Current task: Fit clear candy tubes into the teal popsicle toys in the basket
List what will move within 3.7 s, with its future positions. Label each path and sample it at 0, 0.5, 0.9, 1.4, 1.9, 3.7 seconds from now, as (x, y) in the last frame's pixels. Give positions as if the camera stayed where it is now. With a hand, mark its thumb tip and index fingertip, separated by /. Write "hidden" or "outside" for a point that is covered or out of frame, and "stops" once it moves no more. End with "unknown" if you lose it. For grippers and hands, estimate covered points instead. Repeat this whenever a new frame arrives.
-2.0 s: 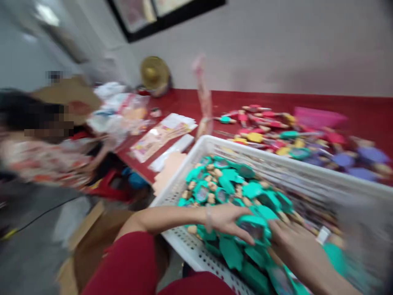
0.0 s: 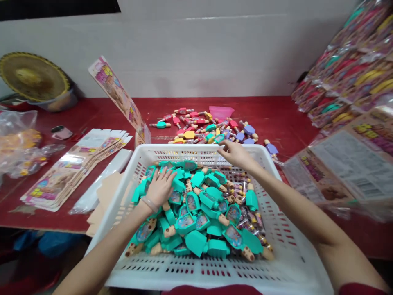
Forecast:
teal popsicle toy: (206, 170) (211, 138) stops
teal popsicle toy: hidden hidden (177, 199) (199, 196) (204, 208) (206, 217)
clear candy tube: hidden hidden (217, 180) (218, 190) (221, 202) (220, 220)
left hand: (173, 186)/(177, 174) (175, 188)/(173, 186) (177, 189)/(176, 187) (186, 181)/(182, 189) (203, 216)/(200, 204) (195, 218)/(203, 207)
right hand: (219, 149)/(219, 145) (231, 172)/(234, 172) (222, 184)/(221, 177) (224, 199)/(216, 190) (223, 203)/(218, 201) (215, 225)/(219, 227)

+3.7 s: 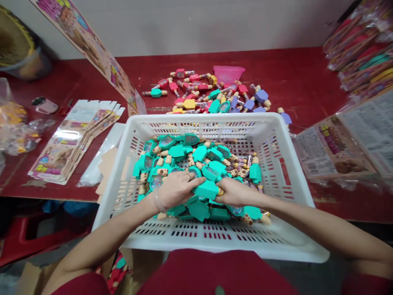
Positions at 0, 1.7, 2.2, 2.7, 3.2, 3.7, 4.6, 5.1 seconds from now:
teal popsicle toy: (206, 190) (204, 184) (199, 178) (194, 174) (194, 173) (194, 175) stops
clear candy tube: (220, 193) hidden (219, 172) (219, 163) (215, 165) (218, 165) (217, 167) (219, 169)
left hand: (196, 191)/(203, 181) (197, 188)/(203, 178) (199, 189)/(199, 181) (196, 182)/(194, 183) (196, 183)/(192, 180) (192, 178)/(178, 185) (199, 179)/(191, 185) (198, 184)/(194, 185)

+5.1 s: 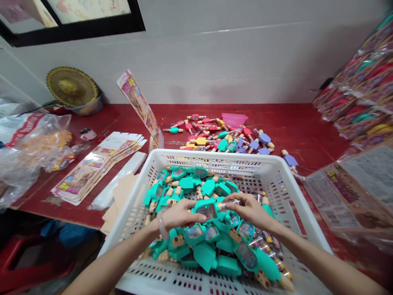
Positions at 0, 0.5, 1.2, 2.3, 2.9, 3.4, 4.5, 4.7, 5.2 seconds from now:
teal popsicle toy: (205, 211) (207, 205) (206, 210) (203, 207) (204, 202) (203, 203) (205, 207) (206, 208) (218, 178)
clear candy tube: (228, 205) (226, 200) (224, 203) (225, 203) (224, 201) (227, 199) (225, 203) (228, 199) (236, 180)
left hand: (209, 218)/(204, 220) (203, 221)/(206, 194) (201, 224)/(204, 199) (203, 221)/(199, 209) (199, 211)/(198, 193) (203, 212)/(191, 209) (205, 215)/(198, 214) (203, 212)/(196, 219) (195, 197)/(192, 184)
right hand: (224, 204)/(223, 205) (226, 197)/(225, 202) (226, 206)/(220, 200) (226, 207)/(218, 198) (224, 199)/(219, 204) (227, 205)/(222, 196) (227, 199)/(229, 207) (230, 202)/(228, 195) (240, 177)/(242, 186)

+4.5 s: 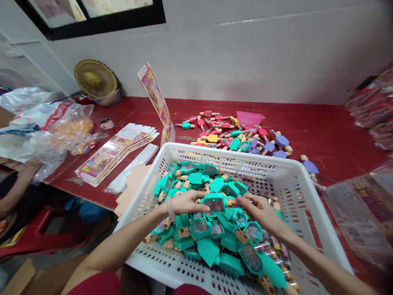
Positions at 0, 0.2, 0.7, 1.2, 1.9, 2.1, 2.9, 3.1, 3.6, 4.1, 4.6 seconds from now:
teal popsicle toy: (213, 203) (214, 204) (228, 176) (251, 149) stops
clear candy tube: (235, 202) (238, 198) (248, 180) hidden hidden hidden hidden hidden hidden hidden hidden
teal popsicle toy: hidden hidden hidden (193, 199) (204, 197) (206, 202) (216, 214) (216, 217) (223, 239) (227, 250) (227, 243)
clear candy tube: hidden hidden hidden hidden (228, 196) (228, 204) (235, 216) (237, 215) (234, 218) stops
left hand: (213, 211)/(205, 209) (211, 207)/(204, 214) (203, 192)/(201, 180) (190, 207)/(194, 195) (210, 209)/(207, 187) (212, 219)/(213, 193) (218, 232)/(221, 205) (221, 235)/(219, 204) (225, 264)/(234, 222) (227, 277)/(235, 223) (219, 257)/(229, 219)
right hand: (237, 198)/(238, 207) (240, 201)/(238, 194) (253, 177)/(253, 187) (262, 175)/(257, 171) (235, 198)/(233, 192) (231, 214)/(223, 204) (238, 217)/(234, 216) (238, 214)/(236, 216) (230, 208)/(234, 218) (228, 213)/(232, 222) (231, 216)/(234, 224)

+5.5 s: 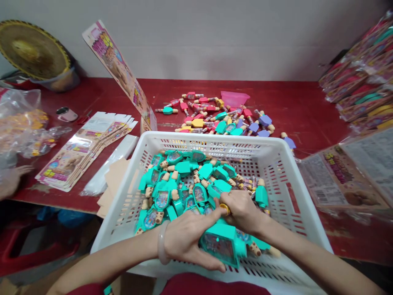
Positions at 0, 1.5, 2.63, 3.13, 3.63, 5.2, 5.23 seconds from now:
teal popsicle toy: (220, 243) (206, 216) (205, 208) (211, 206) (203, 184) hidden hidden
clear candy tube: (225, 210) (223, 216) (219, 202) (219, 192) (219, 181) hidden hidden
left hand: (225, 274)/(227, 208) (215, 222)/(210, 215) (212, 220)/(205, 218) (200, 210)/(210, 198) (201, 197)/(205, 179) (212, 204)/(223, 190) (212, 204)/(222, 190)
right hand: (218, 200)/(223, 210) (229, 212)/(225, 213) (222, 194)/(221, 197) (218, 217)/(225, 216) (220, 188)/(225, 182) (245, 185)/(243, 182) (246, 185)/(243, 182)

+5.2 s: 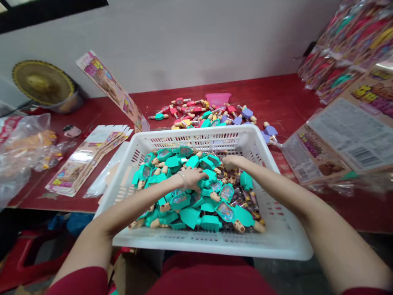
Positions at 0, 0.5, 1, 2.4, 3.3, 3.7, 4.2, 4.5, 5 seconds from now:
teal popsicle toy: (209, 175) (182, 165) (178, 175) (180, 194) (186, 193) (190, 193) (191, 200) (189, 193) (202, 170)
clear candy tube: hidden hidden hidden (196, 192) (204, 195) (206, 197) (205, 199) (203, 191) (214, 171)
left hand: (199, 191)/(208, 178) (186, 169)/(185, 164) (181, 180)/(181, 174) (182, 195)/(187, 196) (188, 193)/(193, 198) (189, 199)/(193, 188) (177, 205)/(190, 190) (187, 205)/(177, 207) (181, 178)/(178, 157)
right hand: (231, 172)/(229, 170) (210, 159)/(209, 161) (224, 175)/(224, 173) (192, 194)/(193, 191) (208, 191)/(206, 192) (207, 199)/(208, 198) (206, 206)/(212, 205) (208, 187)/(206, 188) (209, 178)/(216, 178)

